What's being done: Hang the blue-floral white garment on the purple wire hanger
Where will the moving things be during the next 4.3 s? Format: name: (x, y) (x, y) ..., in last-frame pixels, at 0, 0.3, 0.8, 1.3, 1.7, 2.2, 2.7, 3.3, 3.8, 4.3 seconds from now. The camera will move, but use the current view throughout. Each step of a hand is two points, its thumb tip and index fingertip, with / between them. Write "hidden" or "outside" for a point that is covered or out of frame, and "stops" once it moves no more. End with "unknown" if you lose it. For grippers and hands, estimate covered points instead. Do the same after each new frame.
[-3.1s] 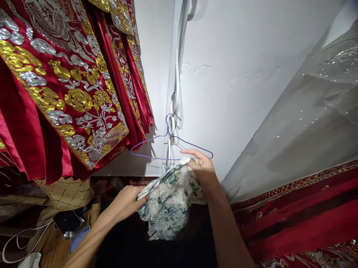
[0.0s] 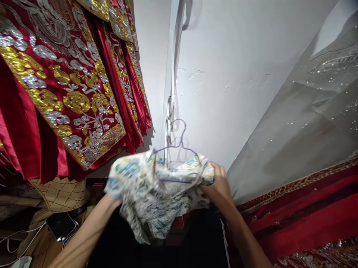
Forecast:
blue-floral white garment: (157, 195) (158, 187) (154, 185) (165, 184) (166, 181) (162, 188) (157, 179) (182, 191) (170, 223) (152, 193)
purple wire hanger: (179, 160) (165, 151) stops
right hand: (198, 179)/(204, 161) (191, 170)/(201, 151) (163, 195)/(162, 203) (158, 206)/(159, 218) (175, 164)/(173, 171) (172, 160)/(171, 168) (166, 189)/(167, 200) (175, 201)/(175, 208) (171, 200)/(170, 196) (180, 177)/(173, 172)

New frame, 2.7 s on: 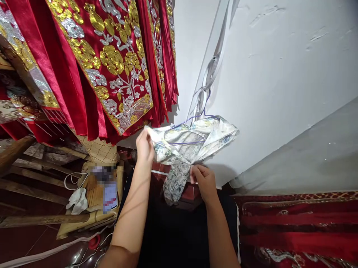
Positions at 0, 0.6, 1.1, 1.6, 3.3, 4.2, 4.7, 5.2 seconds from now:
blue-floral white garment: (183, 155) (208, 171) (195, 195) (176, 167) (195, 168) (183, 199) (159, 171) (182, 164)
purple wire hanger: (196, 127) (196, 127) (196, 127) (196, 127) (204, 125) (188, 155) (183, 131) (203, 130)
left hand: (149, 124)/(152, 127) (178, 158)/(181, 160) (189, 180)/(184, 186) (147, 155)/(146, 157) (160, 129)/(156, 136) (189, 151)/(183, 152) unknown
right hand: (191, 166)/(191, 176) (199, 178)/(197, 185) (198, 176)/(197, 173) (206, 159)/(199, 152) unknown

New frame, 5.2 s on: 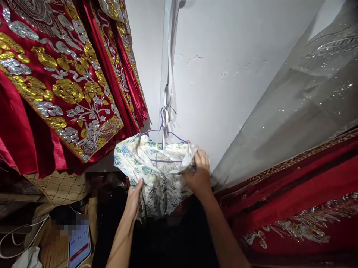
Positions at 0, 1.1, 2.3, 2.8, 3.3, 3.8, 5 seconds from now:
blue-floral white garment: (158, 177) (169, 168) (162, 168) (175, 198) (159, 186) (160, 182) (170, 174)
purple wire hanger: (162, 144) (164, 143) (164, 143) (164, 143) (164, 143) (167, 144) (158, 137)
left hand: (143, 179)/(147, 175) (161, 191)/(162, 195) (119, 166)/(122, 168) (176, 186)/(178, 185) (145, 186)/(141, 194) (125, 163)/(125, 163) (138, 139)/(139, 142)
right hand: (183, 168)/(190, 150) (162, 175)/(162, 187) (159, 183)/(160, 195) (184, 174)/(168, 180) (173, 153)/(170, 150) (181, 159)/(185, 164) unknown

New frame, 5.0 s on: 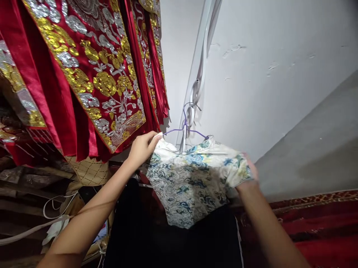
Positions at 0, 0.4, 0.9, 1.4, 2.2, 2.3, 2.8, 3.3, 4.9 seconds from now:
blue-floral white garment: (191, 179) (186, 200) (136, 217) (172, 184) (171, 177) (172, 177) (184, 170) (180, 173) (204, 176)
purple wire hanger: (186, 138) (163, 159) (172, 181) (205, 150) (198, 139) stops
left hand: (160, 137)/(161, 140) (161, 132)/(160, 143) (186, 144)/(185, 153) (174, 151)/(180, 159) (170, 188)/(174, 186) (170, 189)/(174, 186) (177, 201)/(176, 194) (183, 202)/(182, 208) (190, 185)/(190, 187)

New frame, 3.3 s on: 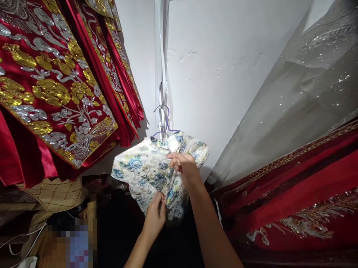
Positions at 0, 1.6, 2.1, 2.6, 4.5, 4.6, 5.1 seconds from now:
blue-floral white garment: (159, 173) (181, 171) (174, 198) (166, 185) (169, 177) (166, 179) (170, 185)
purple wire hanger: (166, 135) (166, 135) (166, 135) (166, 135) (165, 138) (165, 138) (152, 141)
left hand: (165, 200)/(166, 207) (167, 182)/(168, 184) (171, 207)/(171, 180) (158, 190)/(156, 188) (131, 147)/(131, 141) (127, 146)/(128, 144) (152, 145)/(158, 140)
right hand: (173, 154)/(169, 159) (177, 178)/(174, 176) unknown

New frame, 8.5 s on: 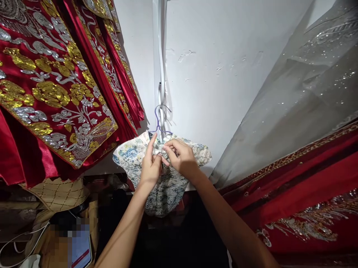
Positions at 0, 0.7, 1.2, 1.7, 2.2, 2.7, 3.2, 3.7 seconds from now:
blue-floral white garment: (163, 175) (178, 177) (164, 174) (143, 191) (149, 206) (163, 215) (156, 193) (157, 185)
purple wire hanger: (160, 135) (167, 147) (165, 146) (159, 142) (159, 142) (159, 142) (159, 142) (166, 146)
left hand: (164, 156)/(156, 138) (159, 142)/(147, 130) (130, 140)/(135, 142) (110, 159)/(116, 163) (133, 188)/(137, 189) (160, 201)/(166, 187) (133, 204)/(133, 211) (131, 160)/(136, 158)
right hand: (167, 147)/(166, 150) (224, 169)/(228, 172) (203, 178)/(205, 178) (168, 185)/(167, 191) (170, 186)/(169, 187) (162, 207)/(162, 206) (173, 162)/(168, 157) (178, 166)/(182, 171)

